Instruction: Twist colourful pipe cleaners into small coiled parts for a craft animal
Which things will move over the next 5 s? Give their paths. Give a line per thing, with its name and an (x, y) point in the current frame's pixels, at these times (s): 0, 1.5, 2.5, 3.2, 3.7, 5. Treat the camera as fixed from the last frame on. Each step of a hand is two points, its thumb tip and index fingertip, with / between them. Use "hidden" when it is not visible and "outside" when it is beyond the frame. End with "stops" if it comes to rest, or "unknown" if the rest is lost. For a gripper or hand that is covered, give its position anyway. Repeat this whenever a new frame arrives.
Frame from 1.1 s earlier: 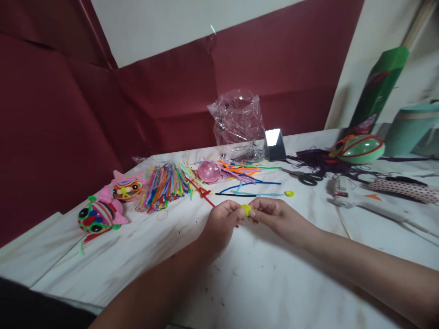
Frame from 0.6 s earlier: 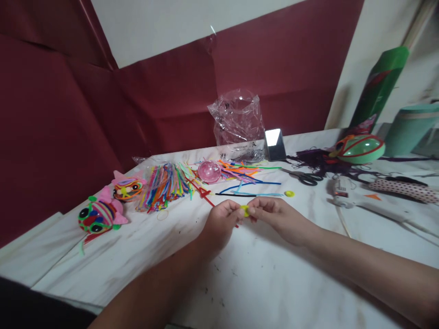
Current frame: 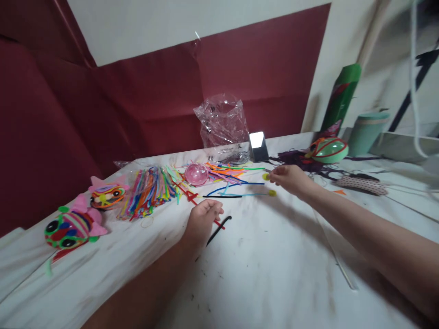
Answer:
yellow pipe cleaner coil: (266, 176) (283, 187) stops
black pipe cleaner: (218, 229) (228, 230) (218, 238) (214, 196) (213, 208) (219, 216)
left hand: (222, 204)/(222, 209) (231, 214)/(229, 217) (233, 218)/(232, 224) (235, 224)/(236, 229) (232, 223)/(232, 229) (228, 225)/(234, 230)
right hand: (266, 179)/(268, 185) (236, 207)/(237, 208) (234, 210)/(234, 213) (240, 204)/(243, 212) (240, 221)/(239, 229) (240, 221)/(236, 228)

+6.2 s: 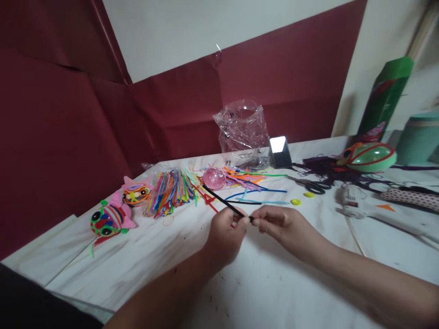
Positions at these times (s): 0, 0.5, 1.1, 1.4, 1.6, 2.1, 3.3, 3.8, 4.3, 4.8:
black pipe cleaner: (228, 204) (227, 208) (234, 206) (232, 205) (227, 208) (245, 212) (228, 207) (234, 209) (238, 207) (232, 204)
right hand: (255, 223)/(254, 228) (254, 217)/(255, 225) (257, 225)/(258, 233) (255, 225)/(256, 230) (252, 222)/(254, 227) (259, 228)/(258, 235) (254, 221)/(255, 227) (259, 222)/(261, 230) (261, 223)/(262, 232) (256, 224)/(254, 230)

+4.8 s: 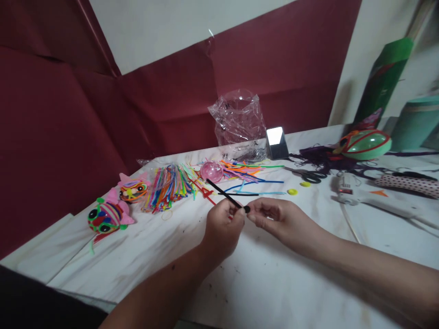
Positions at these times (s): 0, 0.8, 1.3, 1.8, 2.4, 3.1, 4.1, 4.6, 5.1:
black pipe cleaner: (228, 196) (240, 213) (230, 205) (232, 208) (232, 208) (231, 207) (231, 205) (236, 206) (236, 207)
left hand: (241, 211)/(243, 214) (247, 222)/(251, 227) (247, 213)/(247, 212) (248, 217)/(249, 218) (248, 213)/(248, 213) (248, 212)/(246, 213) (244, 209)/(243, 210) (248, 211)/(247, 211) (246, 213)/(248, 214)
right hand: (251, 214)/(250, 220) (260, 221)/(258, 228) (255, 212)/(257, 220) (257, 216)/(257, 223) (256, 210)/(258, 217) (252, 211)/(254, 220) (250, 211)/(252, 217) (256, 207)/(260, 216) (257, 214)/(259, 222)

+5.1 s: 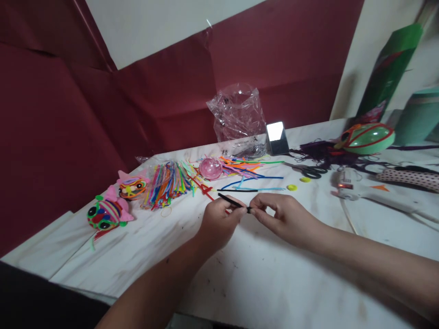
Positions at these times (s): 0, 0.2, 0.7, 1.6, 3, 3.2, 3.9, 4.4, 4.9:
black pipe cleaner: (234, 203) (239, 206) (234, 206) (234, 203) (247, 213) (243, 206) (249, 214) (246, 207) (245, 213)
left hand: (243, 209)/(246, 211) (242, 212)/(247, 214) (244, 210)/(246, 211) (244, 207)/(244, 211) (244, 217)/(246, 222) (243, 210)/(243, 214) (242, 216)/(245, 222) (245, 212)/(245, 214) (241, 215)/(243, 220)

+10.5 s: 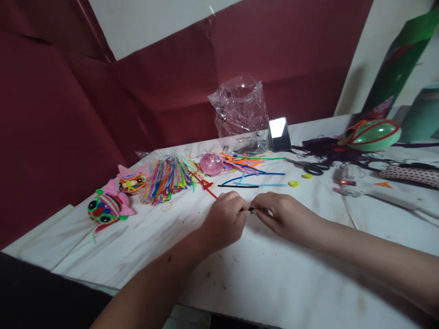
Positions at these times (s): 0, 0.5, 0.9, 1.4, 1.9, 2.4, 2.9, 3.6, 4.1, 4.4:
black pipe cleaner: (250, 209) (249, 201) (249, 203) (246, 201) (250, 201) (247, 203) (248, 201) (248, 217) (247, 221) (251, 195)
left hand: (245, 211)/(247, 216) (244, 207)/(244, 211) (243, 205)/(245, 210) (241, 204)/(241, 207) (244, 203)/(244, 206) (240, 205)/(241, 209) (243, 204)/(242, 209) (244, 217)/(241, 224) (254, 214)/(242, 218) (242, 197)/(243, 199)
right hand: (257, 210)/(254, 216) (250, 202)/(254, 211) (254, 204)/(255, 213) (249, 204)/(251, 211) (254, 202)/(258, 211) (251, 207)/(252, 215) (251, 204)/(255, 215) (255, 220)/(254, 229) (254, 220)/(262, 230) (251, 197)/(259, 207)

